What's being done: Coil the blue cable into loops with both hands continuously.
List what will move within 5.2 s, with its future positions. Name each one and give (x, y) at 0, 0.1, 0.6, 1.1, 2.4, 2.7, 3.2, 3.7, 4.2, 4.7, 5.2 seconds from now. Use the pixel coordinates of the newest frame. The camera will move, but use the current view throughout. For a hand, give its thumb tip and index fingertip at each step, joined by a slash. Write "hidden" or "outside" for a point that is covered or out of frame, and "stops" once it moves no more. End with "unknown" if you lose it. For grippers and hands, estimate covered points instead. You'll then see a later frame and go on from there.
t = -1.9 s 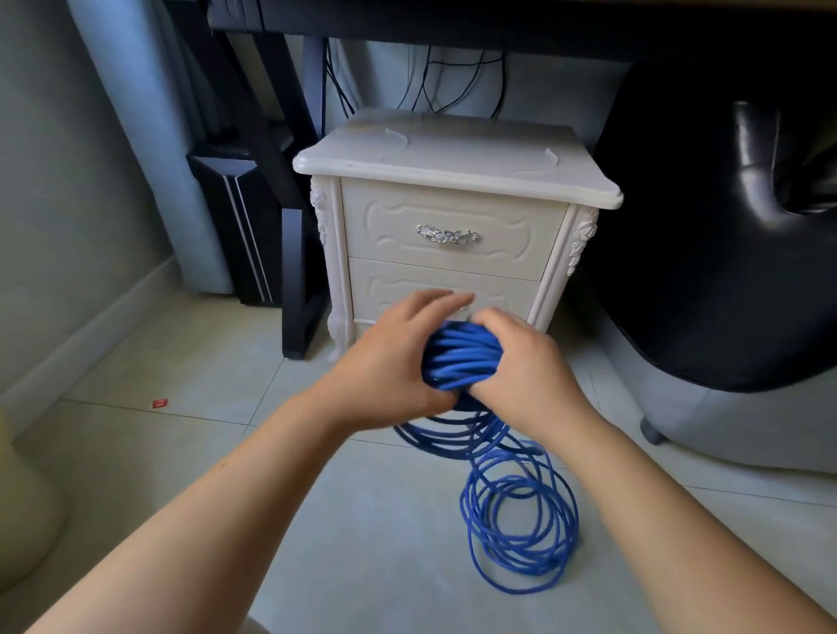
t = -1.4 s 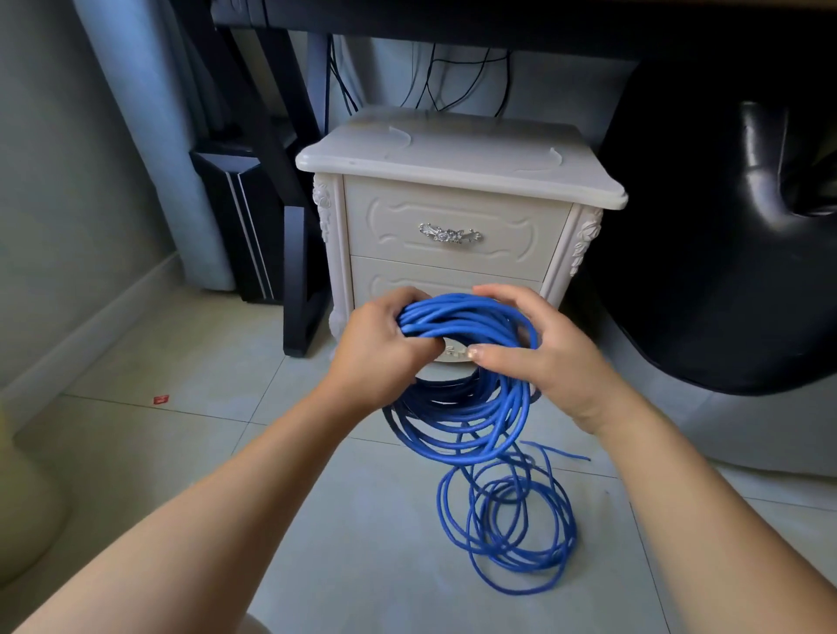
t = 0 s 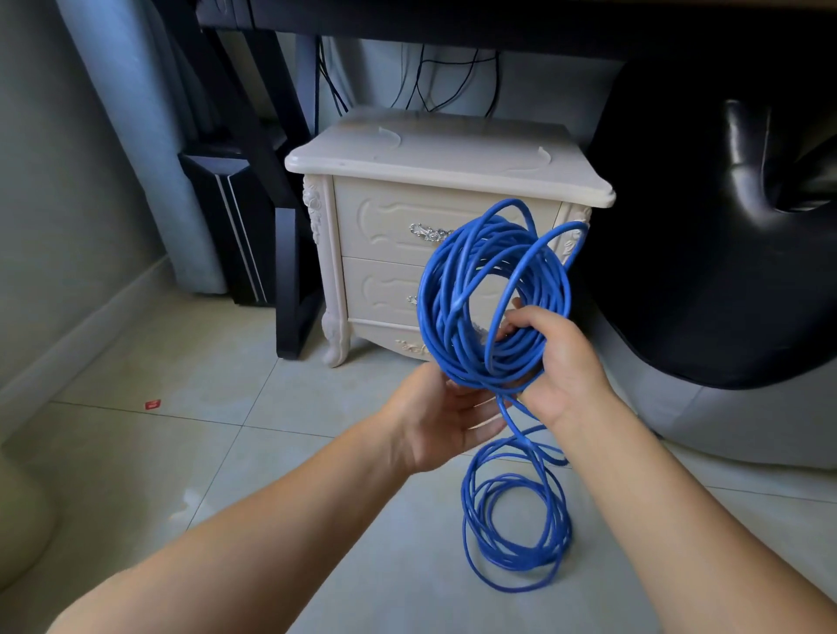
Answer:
blue network cable: (497, 303) (502, 302) (541, 316) (454, 384) (427, 383) (424, 367) (424, 388) (424, 347) (441, 326) (461, 367) (446, 356)
left hand: (482, 364)/(498, 380) (480, 364)/(488, 373) (449, 350)/(454, 324) (457, 366)/(427, 272) (414, 371)/(420, 347) (394, 357)/(410, 326) (397, 369)/(419, 338) (389, 334)/(402, 308) (412, 334)/(409, 302) (463, 390)/(453, 280) (421, 331)/(418, 317)
right hand: (503, 318)/(511, 306) (511, 316)/(520, 306) (561, 331)/(572, 314) (491, 374)/(483, 344) (488, 325)/(491, 331) (516, 346)/(517, 333) (474, 298)/(462, 332) (509, 281)/(445, 306) (457, 341)/(462, 319) (481, 362)/(477, 331) (444, 364)/(458, 315)

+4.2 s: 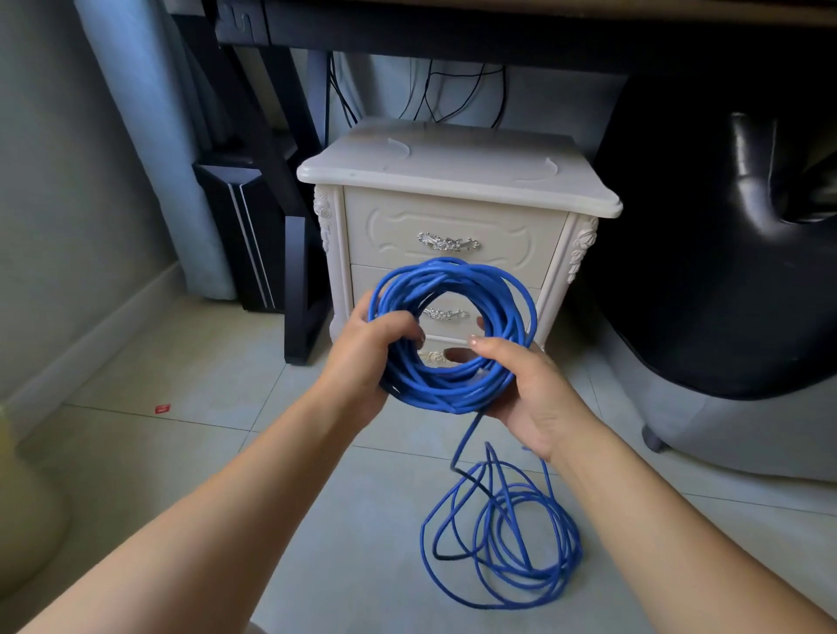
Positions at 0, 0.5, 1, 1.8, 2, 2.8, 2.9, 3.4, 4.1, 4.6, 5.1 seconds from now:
blue network cable: (450, 335) (469, 375) (455, 364) (480, 340) (501, 362) (474, 339) (467, 307) (503, 304) (497, 351) (492, 353) (484, 316)
left hand: (422, 342)/(419, 311) (471, 398)/(462, 290) (431, 340)/(427, 326) (474, 337)/(452, 302) (492, 365)/(504, 271) (428, 315)/(428, 302) (424, 303)/(420, 293) (482, 321)/(475, 311) (497, 355)/(485, 309) (476, 334)/(470, 315) (453, 296)/(445, 285)
right hand: (466, 350)/(471, 328) (490, 370)/(486, 340) (453, 373)/(467, 324) (506, 337)/(513, 312) (506, 355)/(508, 306) (492, 337)/(503, 298) (497, 320)/(503, 283) (515, 327)/(527, 303) (509, 340)/(503, 298) (490, 343)/(502, 267) (494, 339)/(505, 294)

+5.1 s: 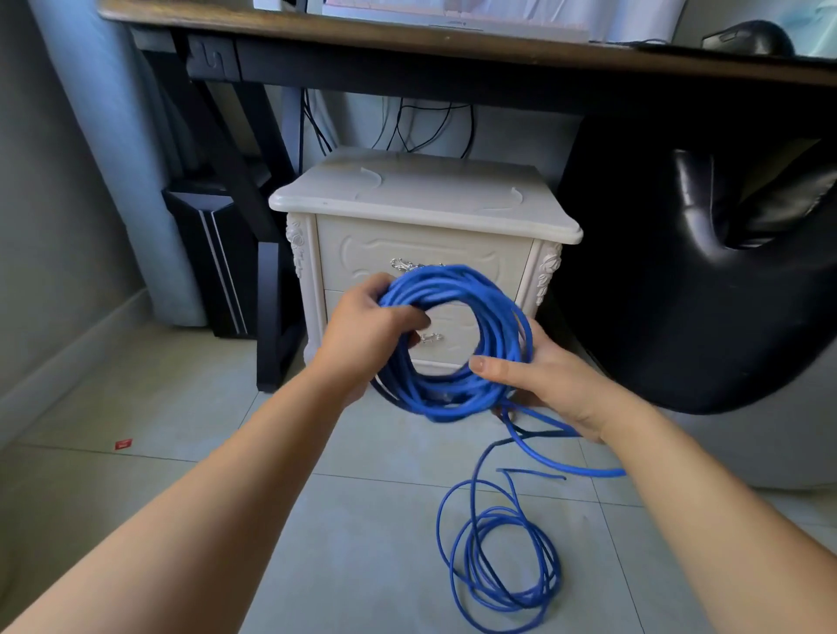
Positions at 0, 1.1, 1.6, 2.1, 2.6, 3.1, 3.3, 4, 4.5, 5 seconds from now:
blue network cable: (451, 342) (544, 302) (509, 354) (454, 438) (383, 404) (402, 370) (423, 341) (452, 371) (437, 361) (461, 343)
left hand: (422, 323)/(414, 312) (463, 389)/(465, 357) (502, 353)/(467, 287) (438, 406)/(448, 385) (384, 369)/(387, 355) (396, 332)/(393, 321) (397, 313)/(393, 303) (450, 371)/(459, 279) (408, 326)/(418, 299) (431, 338)/(421, 322)
right hand: (459, 366)/(472, 320) (551, 320)/(562, 312) (542, 345)/(552, 317) (434, 415)/(448, 367) (562, 328)/(555, 320) (411, 382)/(432, 353) (420, 367)/(441, 348) (463, 356)/(466, 321) (445, 358)/(468, 304) (468, 365)/(476, 348)

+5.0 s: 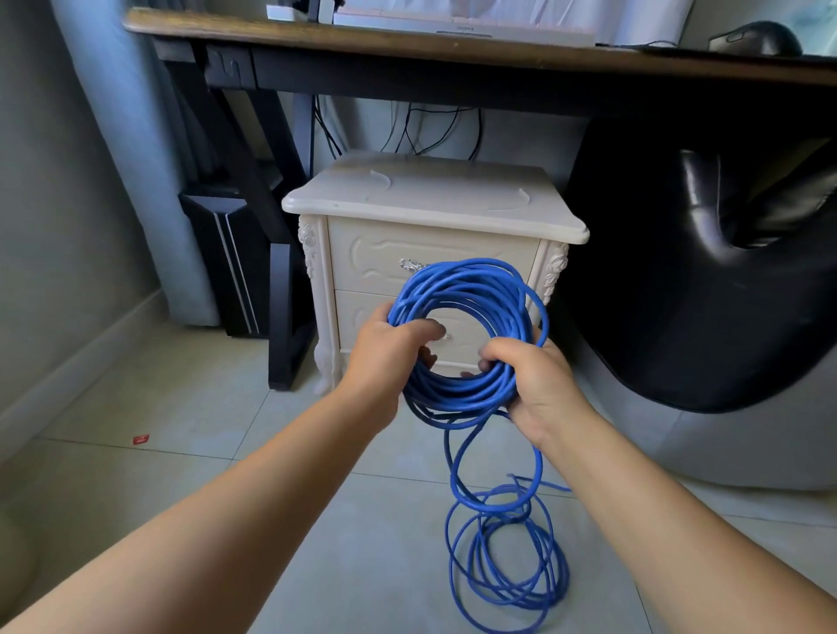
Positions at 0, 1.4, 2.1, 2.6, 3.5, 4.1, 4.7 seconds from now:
blue network cable: (468, 340) (513, 332) (565, 312) (490, 353) (487, 363) (462, 391) (426, 342)
left hand: (439, 335)/(430, 320) (537, 418)/(512, 339) (426, 383)/(434, 343) (425, 283)/(469, 321) (478, 367)/(455, 298) (446, 368)/(469, 341) (400, 327)/(404, 310)
right hand: (475, 361)/(484, 345) (525, 348)/(534, 346) (561, 335)/(561, 326) (518, 366)/(526, 360) (517, 359)/(520, 344) (499, 344)/(478, 353) (495, 312)/(479, 323)

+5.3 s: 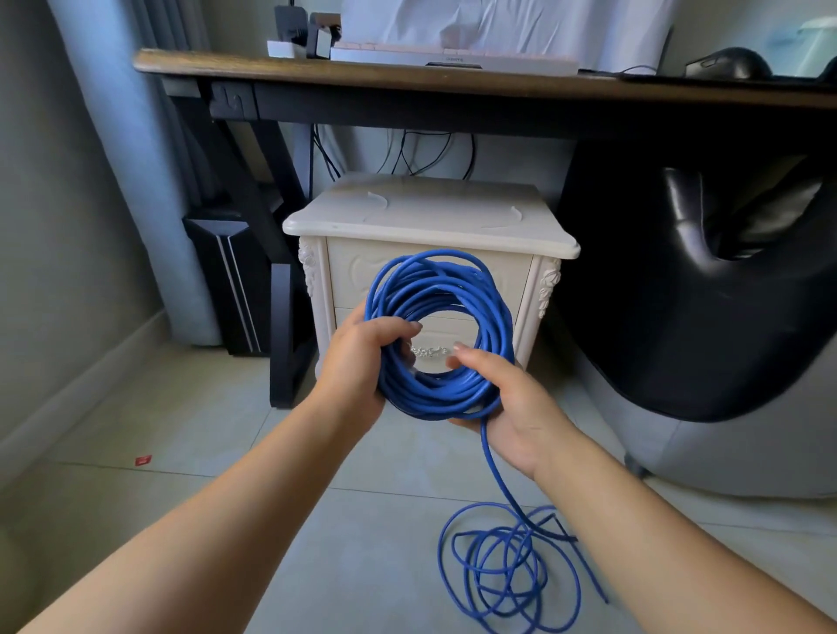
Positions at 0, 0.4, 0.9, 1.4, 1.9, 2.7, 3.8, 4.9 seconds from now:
blue network cable: (439, 336) (478, 353) (455, 414) (447, 358) (452, 324) (448, 383) (476, 317) (441, 329)
left hand: (415, 335)/(410, 319) (469, 373)/(438, 299) (456, 385)/(462, 343) (416, 338)/(409, 326) (423, 330)/(418, 326) (442, 368)/(446, 328) (464, 350)/(444, 318) (409, 320)/(401, 303)
right hand: (450, 353)/(451, 350) (511, 358)/(514, 337) (470, 384)/(458, 349) (462, 351)/(467, 320) (455, 351)/(462, 329) (459, 373)/(443, 333) (498, 343)/(511, 314) (468, 323)/(470, 306)

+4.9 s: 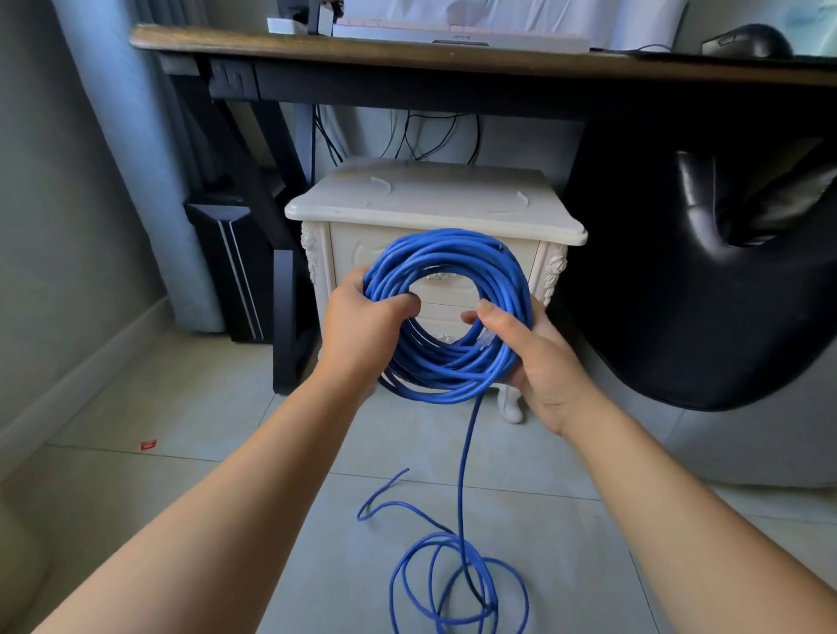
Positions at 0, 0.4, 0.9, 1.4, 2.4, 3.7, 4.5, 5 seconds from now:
blue network cable: (447, 315) (464, 304) (479, 349) (460, 361) (491, 333) (460, 299) (469, 354) (444, 321)
left hand: (414, 306)/(407, 289) (447, 326)/(443, 322) (473, 362)/(458, 260) (434, 345)/(436, 318) (486, 359)/(447, 269) (436, 310)/(427, 294) (457, 352)/(459, 300) (419, 309)/(405, 298)
right hand: (476, 308)/(477, 292) (468, 315)/(490, 288) (497, 348)/(478, 289) (460, 343)/(470, 274) (513, 341)/(520, 305) (473, 319)/(476, 308) (488, 347)/(469, 291) (465, 298)/(483, 262)

